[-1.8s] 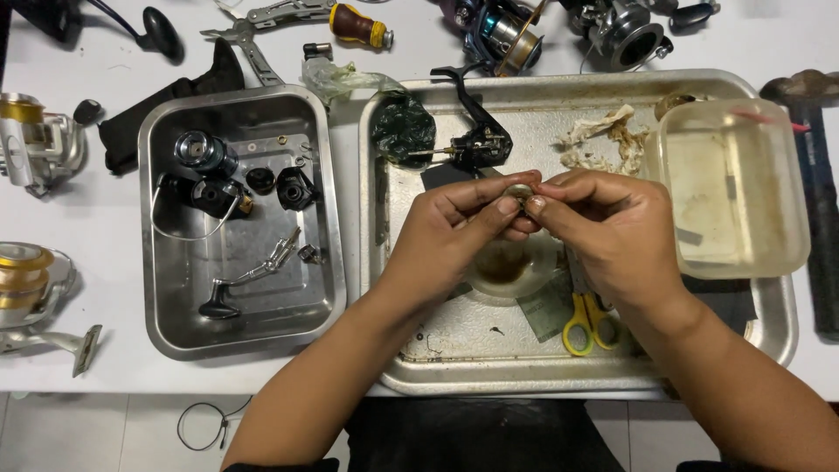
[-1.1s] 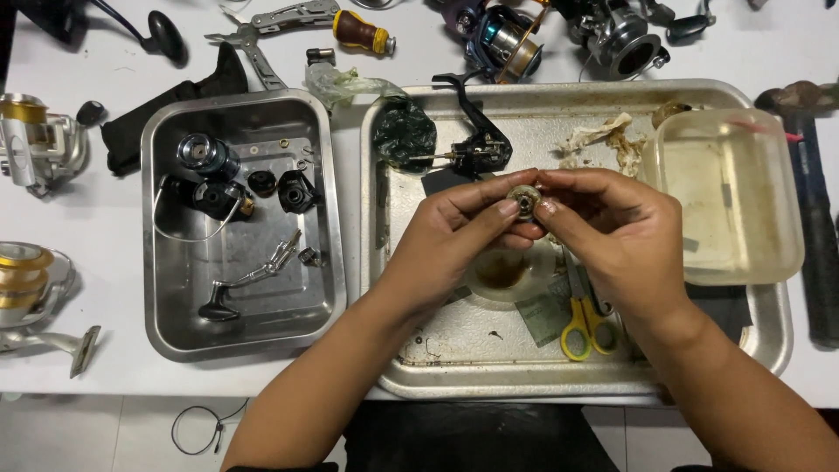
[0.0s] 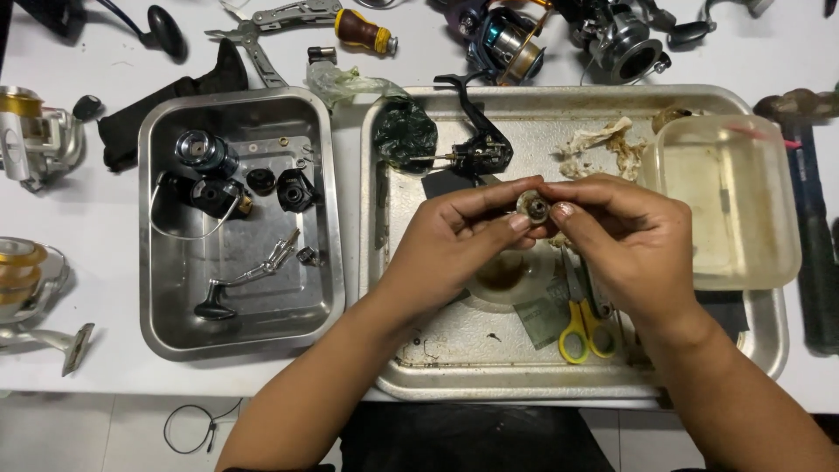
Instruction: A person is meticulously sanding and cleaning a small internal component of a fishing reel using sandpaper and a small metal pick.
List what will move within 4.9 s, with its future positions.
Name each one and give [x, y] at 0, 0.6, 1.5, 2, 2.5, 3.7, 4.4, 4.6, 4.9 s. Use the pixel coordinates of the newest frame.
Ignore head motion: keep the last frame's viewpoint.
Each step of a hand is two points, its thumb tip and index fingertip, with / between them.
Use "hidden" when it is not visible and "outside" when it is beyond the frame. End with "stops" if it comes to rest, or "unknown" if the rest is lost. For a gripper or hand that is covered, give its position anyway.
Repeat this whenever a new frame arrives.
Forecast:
small round metal reel gear: [532, 207] [532, 204] [534, 205] [531, 212] [499, 181] [511, 209] [514, 204] [510, 190] [508, 191]
small stained tissue wad: hidden hidden hidden hidden [594, 230] [512, 216] [509, 186] [521, 176] [524, 171]
left hand: [528, 226]/[540, 182] [533, 229]/[536, 183] [529, 225]/[535, 183] [521, 216]/[547, 192] [495, 193]/[506, 163] [508, 216]/[514, 192] [506, 214]/[509, 201] [504, 211]/[504, 172] [504, 217]/[493, 186]
right hand: [553, 210]/[547, 188] [545, 213]/[546, 194] [549, 211]/[552, 205] [536, 222]/[546, 205] [655, 185]/[662, 166] [514, 234]/[518, 215] [523, 224]/[529, 191] [526, 207]/[529, 166] [521, 205]/[520, 205]

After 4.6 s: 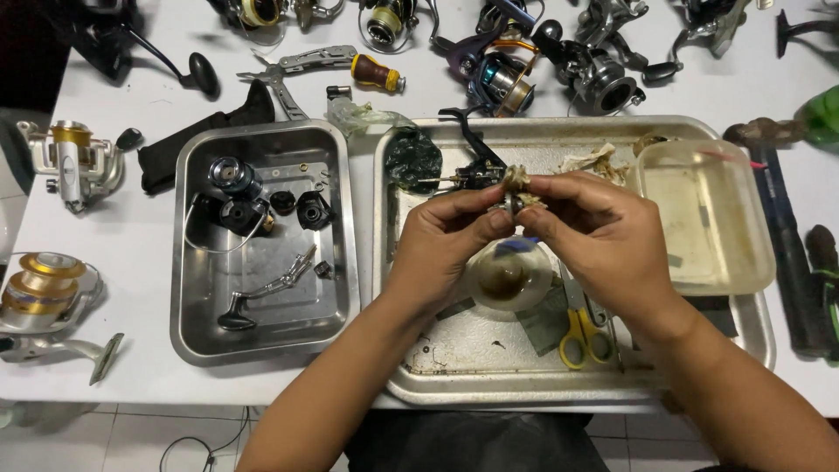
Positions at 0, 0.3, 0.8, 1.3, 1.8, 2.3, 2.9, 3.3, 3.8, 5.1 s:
small round metal reel gear: [510, 203] [509, 202] [516, 211] [510, 200] [505, 192] [522, 212] [528, 224] [536, 231] [532, 235] [525, 210]
small stained tissue wad: [519, 189] [522, 186] [512, 175] [541, 162] [566, 259] hidden hidden hidden hidden hidden
left hand: [505, 220]/[504, 188] [505, 224]/[495, 198] [514, 228]/[508, 201] [503, 214]/[505, 187] [493, 204]/[503, 172] [512, 219]/[526, 191] [536, 241]/[537, 200] [540, 248]/[541, 212] [521, 248]/[520, 210] [524, 231]/[525, 200]
right hand: [524, 215]/[525, 181] [520, 215]/[519, 215] [532, 217]/[531, 186] [582, 180]/[576, 180] [563, 246]/[565, 224] [529, 223]/[537, 200] [544, 227]/[544, 215] [534, 236]/[545, 228] [562, 241]/[565, 227] [532, 221]/[536, 206]

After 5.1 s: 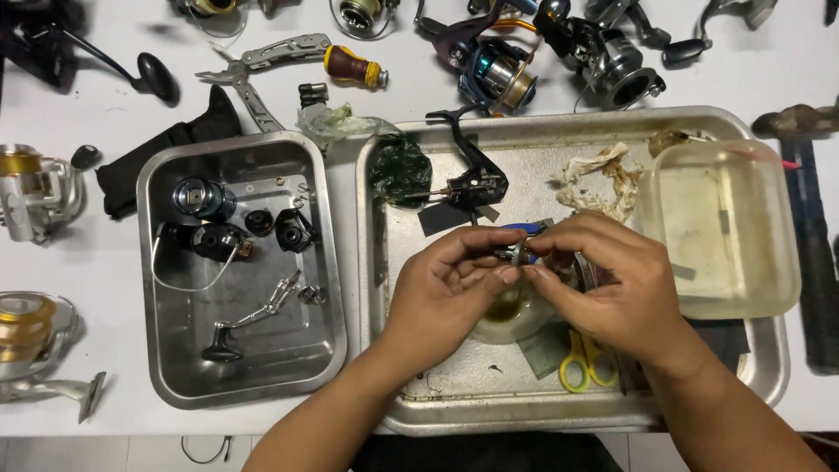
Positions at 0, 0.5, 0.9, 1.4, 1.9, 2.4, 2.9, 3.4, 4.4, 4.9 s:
small round metal reel gear: [519, 253] [526, 263] [510, 255] [502, 263] [505, 252] [505, 250] [503, 252] [507, 255] [516, 265] [533, 302]
thin metal pick with red handle: [608, 297] [608, 297] [608, 297] [608, 297] [608, 297] [608, 297] [610, 292] [624, 289] [658, 353] hidden
left hand: [517, 279]/[519, 239] [524, 287]/[528, 241] [510, 274]/[514, 233] [509, 281]/[513, 241] [507, 267]/[515, 229] [505, 269]/[514, 229] [498, 265]/[518, 225] [499, 270]/[520, 229] [509, 284]/[530, 234] [536, 329]/[541, 287]
right hand: [526, 267]/[532, 250] [535, 263]/[540, 258] [516, 268]/[526, 247] [660, 259]/[675, 208] [680, 356]/[681, 325] [619, 362]/[608, 313] [615, 360]/[603, 342] [635, 334]/[635, 326] [666, 330]/[679, 330] [624, 326]/[634, 318]

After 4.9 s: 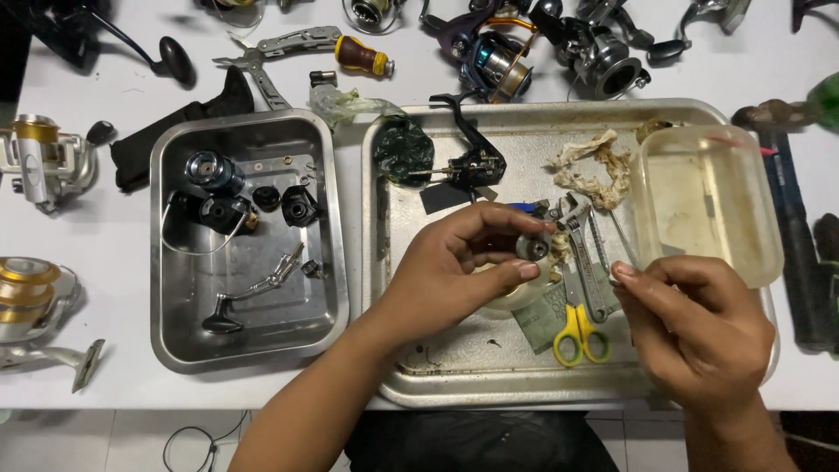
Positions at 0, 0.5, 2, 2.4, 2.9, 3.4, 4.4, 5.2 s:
small round metal reel gear: [532, 246] [532, 242] [545, 248] [544, 248] [526, 230] [526, 229] [475, 184] [424, 164]
thin metal pick with red handle: hidden hidden [566, 256] [571, 256] [610, 255] [619, 348] hidden hidden
small clear plastic bowl with brown residue: [509, 287] [509, 287] [509, 287] [509, 287] [509, 287] [509, 287] [509, 287] [485, 315]
left hand: [535, 271]/[540, 233] [536, 267]/[537, 226] [543, 268]/[554, 228] [547, 266]/[554, 230] [523, 247]/[537, 198] [525, 244]/[541, 204] [469, 194]/[471, 153] [416, 179]/[416, 131]
right hand: [618, 281]/[626, 268] [616, 284]/[623, 261] [575, 266]/[578, 251] [583, 263]/[581, 244] [605, 268]/[602, 232] [591, 262]/[592, 222] [576, 251]/[570, 236] [498, 284]/[494, 275]

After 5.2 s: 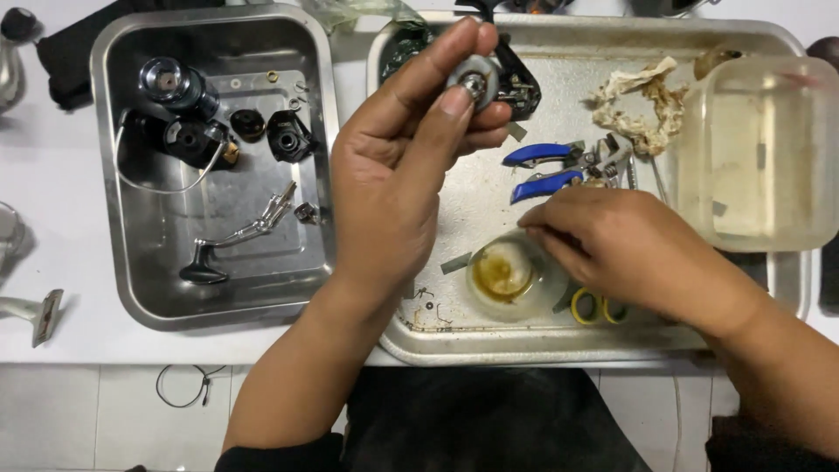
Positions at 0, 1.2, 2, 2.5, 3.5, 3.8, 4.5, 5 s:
small round metal reel gear: [473, 83] [503, 102] [580, 167] [590, 166] [586, 170] [587, 172] [579, 171] [584, 162]
left hand: [462, 103]/[464, 32] [495, 111]/[501, 57] [582, 182]/[592, 134] [585, 176]/[598, 131] [584, 175]/[591, 124] [585, 174]/[595, 129] [577, 167]/[580, 123] [582, 182]/[595, 129]
right hand: [530, 241]/[524, 230] [595, 145]/[587, 139] [593, 186]/[602, 161] [607, 174]/[602, 152] [597, 171]/[599, 156] [596, 182]/[600, 164] [587, 183]/[592, 168] [595, 163]/[596, 144]

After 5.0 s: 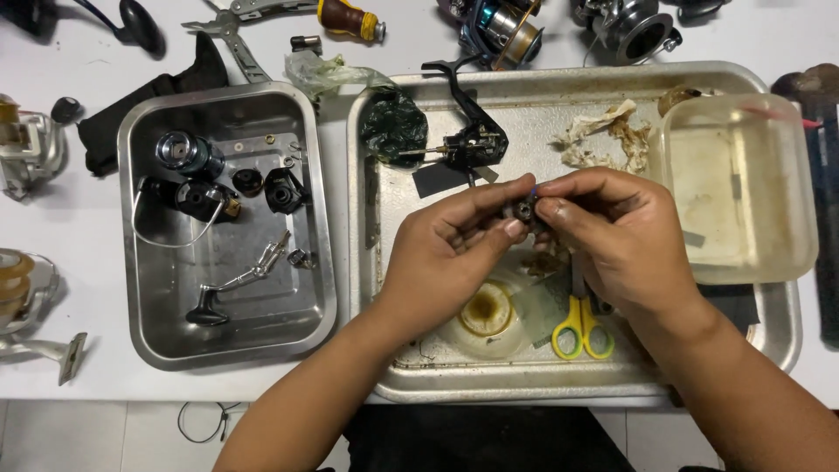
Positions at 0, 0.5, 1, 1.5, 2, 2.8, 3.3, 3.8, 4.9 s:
small round metal reel gear: [523, 211] [522, 210] [524, 214] [524, 215] [525, 209] [531, 215] [529, 215] [529, 218] [533, 229]
left hand: [522, 230]/[530, 182] [517, 221]/[526, 195] [514, 221]/[528, 197] [517, 225]/[530, 198] [526, 235]/[523, 202] [521, 226]/[534, 198] [517, 218]/[523, 196] [516, 218]/[526, 198] [527, 229]/[538, 206]
right hand: [543, 209]/[544, 191] [536, 208]/[538, 200] [538, 221]/[547, 213] [540, 221]/[547, 214] [555, 207]/[561, 201] [550, 209]/[557, 202] [535, 213]/[539, 205] [545, 214]/[550, 213] [549, 209]/[553, 206]

